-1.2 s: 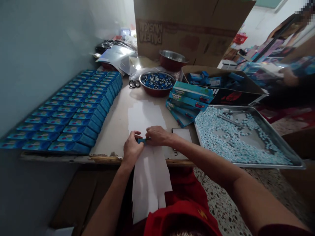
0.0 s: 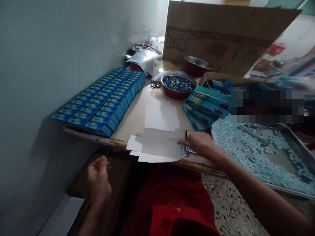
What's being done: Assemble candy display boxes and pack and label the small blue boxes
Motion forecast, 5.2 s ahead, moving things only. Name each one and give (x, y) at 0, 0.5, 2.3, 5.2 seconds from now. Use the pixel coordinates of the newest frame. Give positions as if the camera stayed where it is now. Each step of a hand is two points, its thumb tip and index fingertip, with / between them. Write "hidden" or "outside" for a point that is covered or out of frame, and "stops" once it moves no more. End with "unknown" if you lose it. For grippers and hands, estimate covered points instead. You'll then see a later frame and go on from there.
blue and white cardboard display box: (157, 146) (153, 151) (168, 172) (151, 146)
left hand: (106, 155)/(105, 156) (137, 141)/(133, 131) (158, 138)/(162, 141) (164, 162)/(162, 154)
right hand: (176, 139)/(188, 145) (157, 131)/(153, 129) (174, 145)/(168, 143) (161, 135)/(163, 133)

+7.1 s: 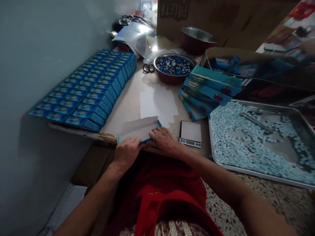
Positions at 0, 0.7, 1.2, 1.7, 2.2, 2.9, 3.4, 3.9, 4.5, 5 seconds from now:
blue and white cardboard display box: (139, 130) (148, 126) (151, 127) (150, 127) (148, 127) (220, 62) (218, 69) stops
blue and white cardboard display box: (158, 104) (158, 104) (158, 104) (158, 104) (158, 104) (158, 104) (162, 107) (149, 84) (150, 159) (155, 154)
left hand: (144, 145)/(139, 145) (136, 112)/(144, 111) (147, 128)/(145, 131) (148, 133)/(144, 133) (146, 135)/(143, 135) (150, 96)/(145, 87) (152, 95)/(148, 88) (114, 45)/(118, 46) (134, 131)/(139, 119) (141, 132)/(147, 125)
right hand: (147, 144)/(153, 140) (162, 127)/(159, 128) (160, 131)/(156, 131) (159, 140)/(158, 137) (150, 139)/(156, 136) (234, 74)/(228, 70) (177, 108)/(177, 100) (171, 67)/(170, 62) (166, 140)/(163, 121) (166, 131)/(162, 125)

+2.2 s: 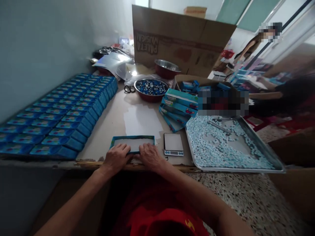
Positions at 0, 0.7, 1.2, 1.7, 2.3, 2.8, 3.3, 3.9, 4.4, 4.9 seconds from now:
blue and white cardboard display box: (133, 144) (184, 87) (184, 92) stops
blue and white cardboard display box: (142, 121) (142, 121) (145, 123) (131, 106) (137, 178) (141, 171) (144, 171) (144, 166) (145, 166) (146, 172)
left hand: (132, 153)/(128, 154) (133, 114)/(127, 106) (134, 112)/(130, 106) (99, 78)/(101, 76) (119, 150)/(123, 137) (126, 150)/(131, 142) (131, 137)/(131, 134) (129, 136)/(127, 130) (134, 133)/(132, 134) (135, 140)/(136, 133)
right hand: (136, 156)/(141, 152) (194, 95)/(190, 93) (158, 123)/(157, 116) (148, 93)/(148, 88) (151, 154)/(147, 136) (150, 146)/(146, 140) (148, 140)/(143, 140) (149, 136)/(143, 138) (149, 140)/(147, 133) (138, 140)/(138, 135)

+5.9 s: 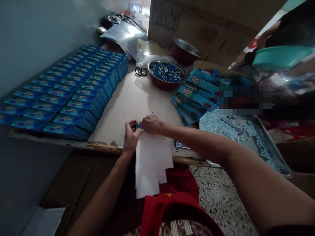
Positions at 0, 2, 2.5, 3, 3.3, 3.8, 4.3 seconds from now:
blue and white cardboard display box: (152, 159) (153, 165) (152, 169) (153, 172) (154, 175) (154, 178) (155, 165)
left hand: (142, 128)/(137, 122) (144, 138)/(147, 135) (143, 138)/(146, 137) (144, 140)/(142, 141) (142, 141)/(138, 140) (143, 147)/(145, 140) (133, 147)/(132, 140)
right hand: (145, 127)/(144, 126) (161, 140)/(157, 133) (160, 143)/(155, 143) (158, 140)/(154, 133) (155, 140)/(153, 136) (150, 145)/(149, 141) (143, 136)/(143, 138)

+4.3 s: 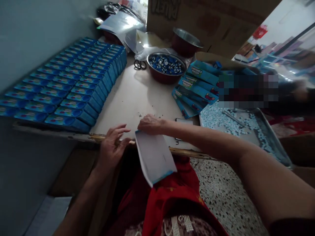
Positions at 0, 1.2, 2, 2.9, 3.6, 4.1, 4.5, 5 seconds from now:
blue and white cardboard display box: (155, 156) (154, 130) (156, 131) (145, 123) (142, 128) (141, 126) (141, 127) (141, 130)
left hand: (132, 137)/(132, 131) (150, 139)/(145, 140) (140, 137)/(144, 140) (145, 131)/(145, 128) (141, 137)/(141, 134) (141, 135)/(139, 137) (142, 136)/(137, 137) (142, 137)/(135, 139)
right hand: (143, 128)/(143, 130) (159, 147)/(158, 145) (166, 135)/(159, 134) (149, 127)/(153, 129) (148, 142)/(150, 136) (147, 137)/(152, 133) (147, 137)/(152, 133) (148, 141)/(153, 137)

